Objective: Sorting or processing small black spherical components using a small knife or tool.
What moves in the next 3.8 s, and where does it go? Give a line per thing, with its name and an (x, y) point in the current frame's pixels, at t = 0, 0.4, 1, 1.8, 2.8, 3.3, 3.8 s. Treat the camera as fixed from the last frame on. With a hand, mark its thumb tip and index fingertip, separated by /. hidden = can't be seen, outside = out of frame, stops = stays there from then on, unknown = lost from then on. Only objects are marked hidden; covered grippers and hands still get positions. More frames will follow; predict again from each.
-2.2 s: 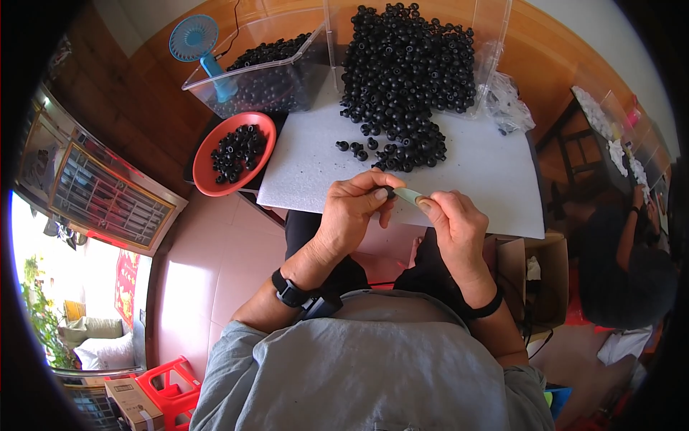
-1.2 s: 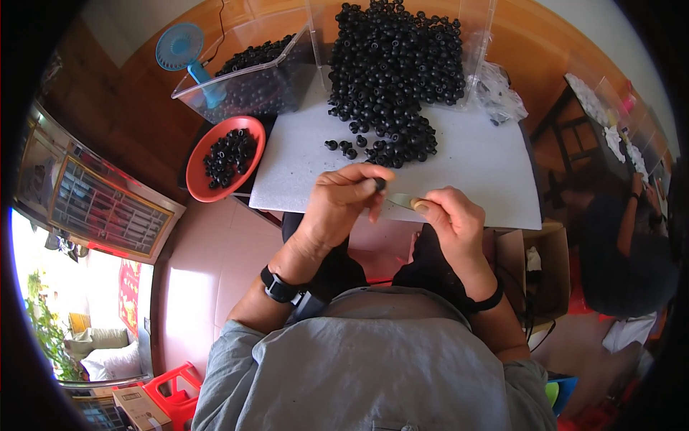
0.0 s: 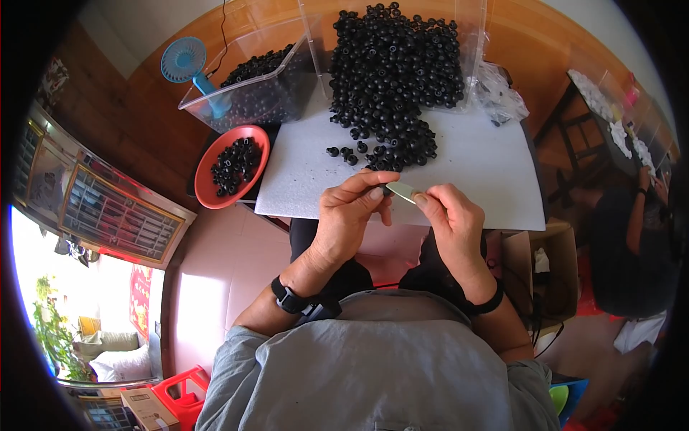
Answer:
black plastic bead: (385, 190) (386, 191) (234, 152) hidden hidden hidden hidden
black plastic bead: (333, 152) (333, 152) (333, 152) (352, 172) (385, 185) (383, 187) (382, 190)
left hand: (379, 190)/(394, 175) (381, 190)/(395, 177) (233, 157)/(236, 142) (351, 175)/(359, 162) (382, 187)/(395, 170) (379, 189)/(395, 175) (378, 191)/(394, 177)

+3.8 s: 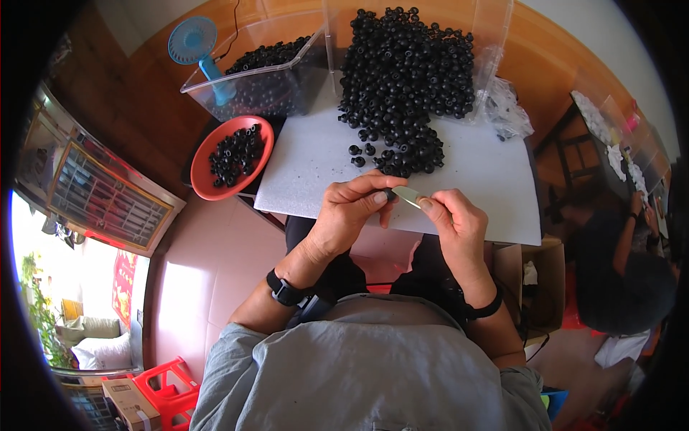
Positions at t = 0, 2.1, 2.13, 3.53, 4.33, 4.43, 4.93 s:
black plastic bead: (390, 195) (387, 192) (387, 192) (388, 196) (312, 165) (258, 144) hidden
left hand: (385, 196)/(402, 182) (383, 193)/(397, 178) (383, 193)/(397, 178) (383, 196)/(398, 184) (308, 174)/(320, 155) (253, 156)/(259, 138) (392, 173)/(397, 135)

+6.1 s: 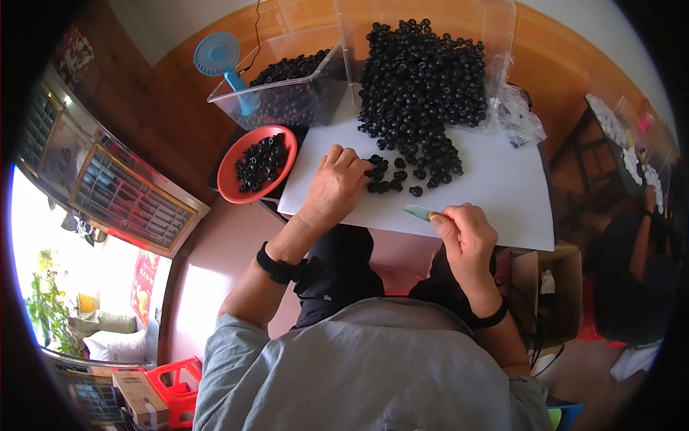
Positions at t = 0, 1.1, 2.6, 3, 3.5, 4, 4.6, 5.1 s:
small knife with pale green handle: (425, 214) (442, 199) (423, 199) stops
black plastic bead: (369, 173) (355, 188) (399, 194) stops
left hand: (361, 178)/(368, 167) (357, 194)/(358, 180) (396, 195)/(410, 184) stops
right hand: (434, 214)/(446, 219) (439, 207)/(433, 199) (431, 198)/(442, 205) (430, 201)/(442, 208) (432, 198)/(443, 207) (429, 200)/(440, 208) (425, 204)/(440, 211) (431, 200)/(442, 210)

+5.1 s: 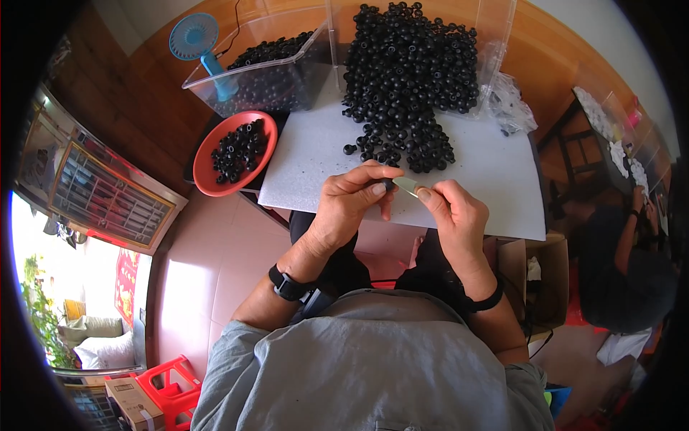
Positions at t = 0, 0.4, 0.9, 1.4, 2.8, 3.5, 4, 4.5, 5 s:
small knife with pale green handle: (413, 189) (412, 189) (406, 199) (410, 187) (412, 196) (431, 199) (438, 184) (419, 187) (418, 191)
black plastic bead: (350, 149) (350, 149) (350, 149) (350, 149) (346, 161) (366, 170) (381, 177) (391, 187) (393, 188)
left hand: (385, 186)/(399, 173) (385, 187)/(400, 174) (387, 188)/(402, 177) (383, 187)/(397, 175) (338, 161)/(341, 150) (352, 174)/(354, 168) (375, 173)/(388, 166) (385, 186)/(402, 174) (389, 186)/(404, 175)
right hand: (421, 189)/(433, 199) (420, 189)/(432, 199) (414, 197)/(430, 203) (419, 190)/(432, 200) (421, 198)/(435, 206) (448, 211)/(435, 193) (446, 190)/(453, 188) (427, 189)/(434, 196) (426, 192)/(435, 200)

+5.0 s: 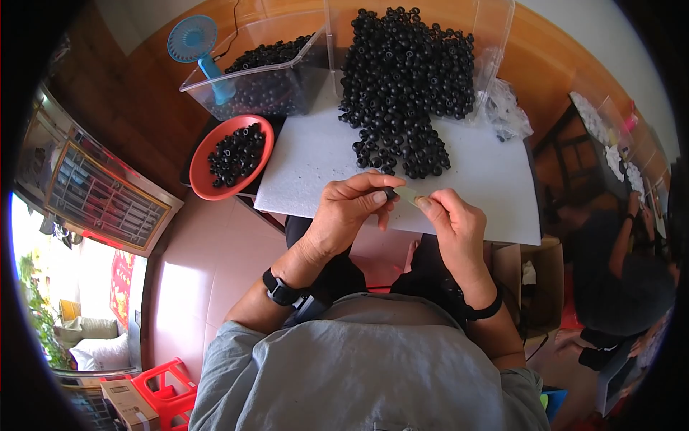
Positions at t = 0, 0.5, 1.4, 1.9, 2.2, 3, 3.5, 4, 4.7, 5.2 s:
small knife with pale green handle: (413, 197) (410, 201) (410, 204) (408, 208) (408, 205) (412, 198) (410, 205) (398, 220) (405, 216) (460, 193)
left hand: (385, 192)/(400, 181) (383, 198)/(400, 187) (381, 198)/(394, 194) (380, 198)/(394, 197) (381, 200)/(398, 195) (381, 196)/(396, 185) (381, 197)/(397, 188) (382, 200)/(397, 194) (313, 164)/(313, 137) (368, 171)/(368, 140)
right hand: (422, 198)/(430, 206) (420, 202)/(429, 205) (416, 206)/(427, 206) (414, 210)/(428, 206) (414, 208)/(428, 207) (420, 200)/(430, 207) (417, 204)/(429, 208) (407, 216)/(421, 218) (414, 215)/(427, 217) (462, 199)/(467, 196)

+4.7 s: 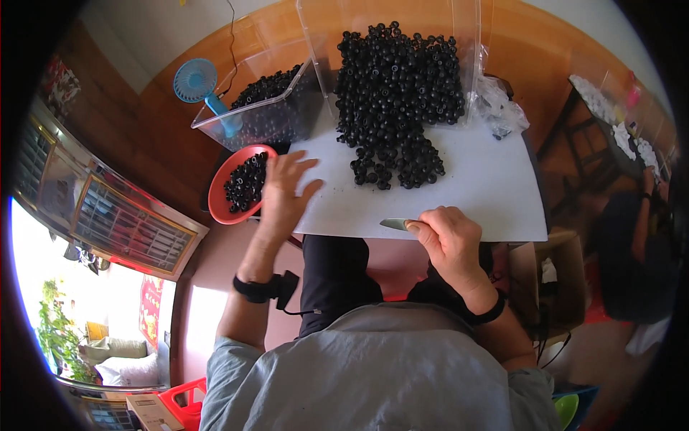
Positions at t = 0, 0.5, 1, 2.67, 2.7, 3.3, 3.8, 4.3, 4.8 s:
small knife with pale green handle: (403, 225) (460, 197) (464, 181) (407, 205) (404, 202) (404, 192) (383, 194) (390, 195) (387, 205)
black plastic bead: hidden hidden hidden (348, 202) (348, 203) (335, 203) (305, 197) (305, 191) (314, 196)
left hand: (318, 185)/(314, 160) (370, 186)/(366, 157) (389, 194)/(369, 153) (350, 205)/(352, 197) (348, 204)/(351, 197) (334, 207)/(337, 198) (298, 196)/(302, 191) (299, 191)/(306, 183) (306, 198)/(314, 190)
right hand: (411, 223)/(424, 225) (462, 203)/(466, 200) (439, 158)/(449, 147) (420, 205)/(422, 205) (413, 206)/(416, 205) (411, 194)/(418, 195) (386, 199)/(392, 196) (391, 202)/(399, 199) (392, 211)/(398, 210)

